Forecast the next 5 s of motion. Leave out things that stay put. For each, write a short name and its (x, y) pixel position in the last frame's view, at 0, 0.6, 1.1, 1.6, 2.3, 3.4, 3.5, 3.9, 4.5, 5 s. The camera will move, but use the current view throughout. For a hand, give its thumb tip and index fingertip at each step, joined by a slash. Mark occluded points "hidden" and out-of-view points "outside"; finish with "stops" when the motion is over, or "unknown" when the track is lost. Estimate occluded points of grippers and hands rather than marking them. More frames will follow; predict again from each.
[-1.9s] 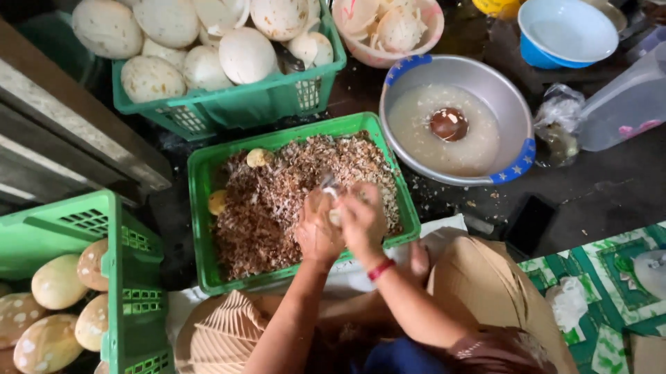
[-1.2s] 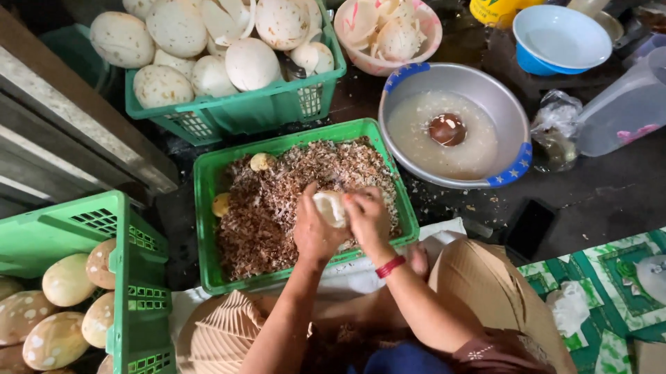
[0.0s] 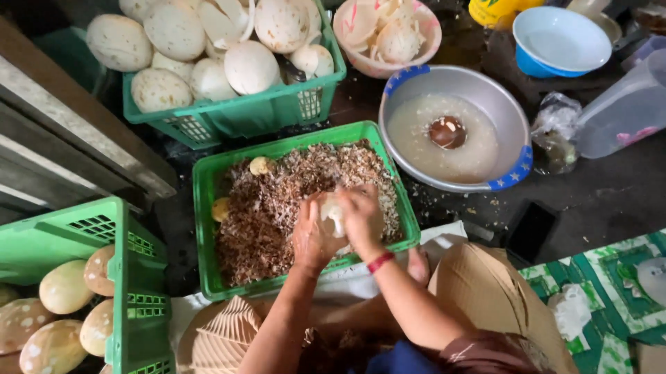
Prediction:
black-handled metal peeler: (339, 190) (327, 195) (316, 200) (376, 204) (341, 187) (310, 214) (325, 186) (356, 192) stops
left hand: (349, 237)/(325, 198) (352, 238)/(331, 197) (345, 232)/(324, 197) (358, 239)/(321, 194) (344, 243)/(326, 198) (337, 227)/(327, 199) (342, 235)/(329, 196) (356, 243)/(329, 197) (353, 239)/(328, 197) (357, 237)/(321, 185)
right hand: (336, 191)/(336, 200) (338, 191)/(340, 196) (315, 207)/(318, 194) (373, 200)/(368, 202) (339, 193)/(341, 201) (319, 220)/(323, 218) (335, 199)/(340, 197) (355, 188)/(360, 192) (337, 189)/(339, 195) (356, 200)/(357, 199)

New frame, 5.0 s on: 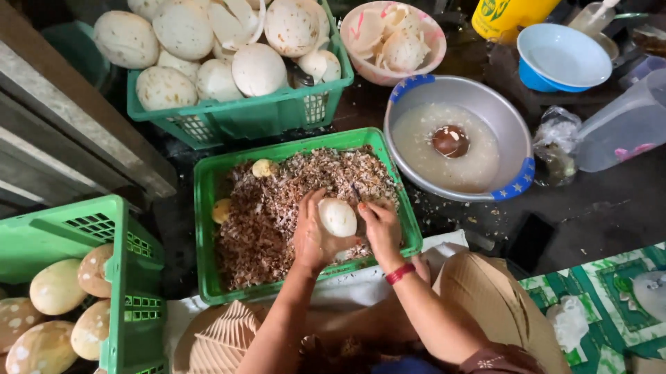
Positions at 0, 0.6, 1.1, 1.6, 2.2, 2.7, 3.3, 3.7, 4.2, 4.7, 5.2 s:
white peeled coconut: (336, 217) (338, 216) (334, 215) (338, 228) (332, 222) (332, 211) (330, 222) (326, 222) (332, 223) (279, 162) (205, 68)
black-handled metal peeler: (360, 202) (362, 185) (316, 217) (365, 192) (363, 206) (320, 205) (349, 200) (305, 230) (347, 218) (379, 208) (372, 210)
left hand: (360, 243)/(325, 189) (361, 242)/(327, 194) (345, 233)/(328, 199) (342, 252)/(336, 211) (352, 246)/(319, 191) (335, 229)/(327, 200) (350, 248)/(320, 200) (344, 238)/(329, 202) (350, 247)/(323, 201) (306, 173)/(248, 154) (242, 103)/(191, 54)
right hand: (360, 205)/(360, 204) (358, 191)/(353, 187) (329, 222)/(330, 224) (364, 200)/(366, 199) (363, 211)/(362, 209) (330, 214)/(329, 212) (348, 213)/(350, 209) (317, 234)/(316, 229) (334, 199)/(336, 201) (384, 216)/(382, 203) (380, 220)/(379, 207)

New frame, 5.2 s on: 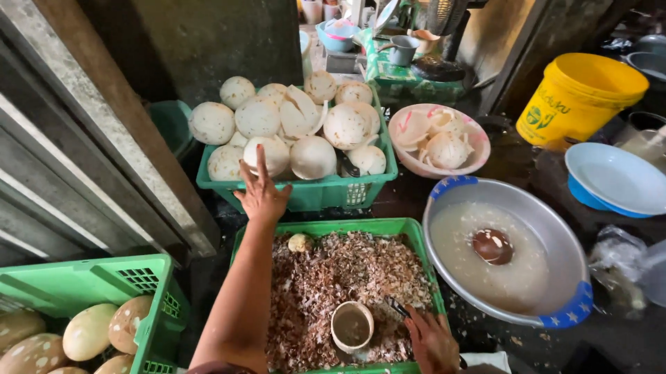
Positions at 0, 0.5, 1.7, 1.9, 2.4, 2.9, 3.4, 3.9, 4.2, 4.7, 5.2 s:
black-handled metal peeler: (400, 309) (399, 314) (400, 316) (398, 315) (400, 315) (400, 309) (380, 297) (377, 297) (375, 300) (350, 308) (377, 285)
white peeled coconut with brown specks: (351, 125) (351, 125) (355, 125) (353, 123) (345, 125) (353, 269) (352, 318) (355, 322) (352, 315) (352, 310) (362, 322)
left hand: (291, 187)/(259, 145) (359, 159)/(352, 119) (371, 135)/(351, 101) (369, 133)/(350, 102) (362, 128)/(339, 101) (353, 269)/(339, 237) (377, 359)/(331, 280) (380, 364)/(344, 288) (372, 351)/(345, 287) (363, 329)/(351, 294) (375, 357)/(358, 298)
right hand: (407, 321)/(407, 305) (406, 326)/(406, 307) (405, 327)/(408, 310) (403, 325)/(406, 309) (405, 324)/(408, 306) (404, 317)/(409, 308) (378, 303)/(371, 300) (379, 298)/(372, 306) (380, 311)/(370, 316) (353, 322)/(353, 323) (373, 288)/(367, 288)

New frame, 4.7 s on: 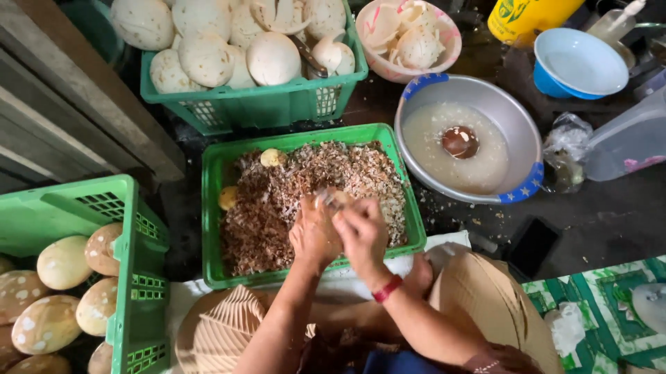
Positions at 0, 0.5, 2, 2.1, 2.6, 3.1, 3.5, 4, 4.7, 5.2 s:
black-handled metal peeler: (331, 202) (356, 180) (330, 202) (349, 185) (336, 179) (347, 176) (347, 181) (337, 187) (339, 204) (341, 183)
white peeled coconut with brown specks: (333, 208) (344, 216) (337, 210) (341, 212) (342, 214) (340, 213) stops
left hand: (345, 221)/(331, 192) (357, 241)/(338, 194) (341, 226)/(332, 201) (359, 240)/(336, 193) (356, 241)/(337, 192) (355, 244)/(331, 189) (342, 242)/(341, 188) (346, 243)/(329, 190) (344, 237)/(328, 192) (350, 243)/(331, 190)
right hand: (335, 213)/(335, 216) (351, 182)/(346, 184) (337, 213)/(335, 197) (346, 188)/(344, 192) (337, 190)/(339, 194) (344, 181)/(339, 184) (343, 188)/(341, 190) (344, 195)/(344, 196) (341, 211)/(341, 218) (344, 203)/(343, 210)

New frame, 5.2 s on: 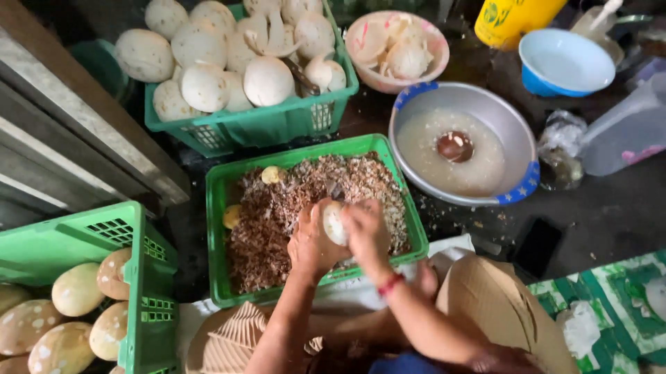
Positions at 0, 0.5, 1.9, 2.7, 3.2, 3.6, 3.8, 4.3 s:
black-handled metal peeler: (338, 195) (337, 193) hidden (355, 195) (336, 197) (335, 188) (350, 189) (338, 192)
left hand: (352, 254)/(329, 203) (355, 252)/(328, 202) (352, 244)/(331, 199) (359, 246)/(339, 194) (347, 244)/(332, 200) (347, 244)/(331, 204) (355, 251)/(336, 195) (356, 254)/(337, 202)
right hand: (342, 215)/(342, 222) (336, 198)/(337, 202) (353, 202)/(350, 207) (355, 203)/(352, 201) (343, 215)/(345, 219) (340, 205)/(340, 210) (347, 200)/(345, 201) (344, 202)/(345, 205)

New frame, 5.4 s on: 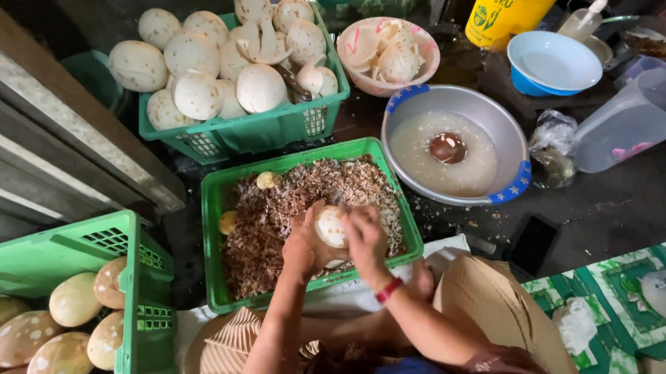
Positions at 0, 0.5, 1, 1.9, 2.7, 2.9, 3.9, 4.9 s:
black-handled metal peeler: (339, 204) (332, 193) (313, 205) (313, 225) (321, 231) (324, 223) (337, 192) (352, 199)
left hand: (353, 258)/(322, 202) (354, 255)/(328, 203) (348, 259)/(327, 207) (341, 240)/(322, 212) (336, 243)/(326, 202) (346, 250)/(325, 206) stops
right hand: (341, 216)/(338, 219) (330, 201)/(333, 211) (324, 218)/(323, 221) (322, 232)/(320, 222) (328, 237)/(329, 242) (345, 212)/(344, 217) (339, 202)/(342, 207) (348, 211)/(341, 212)

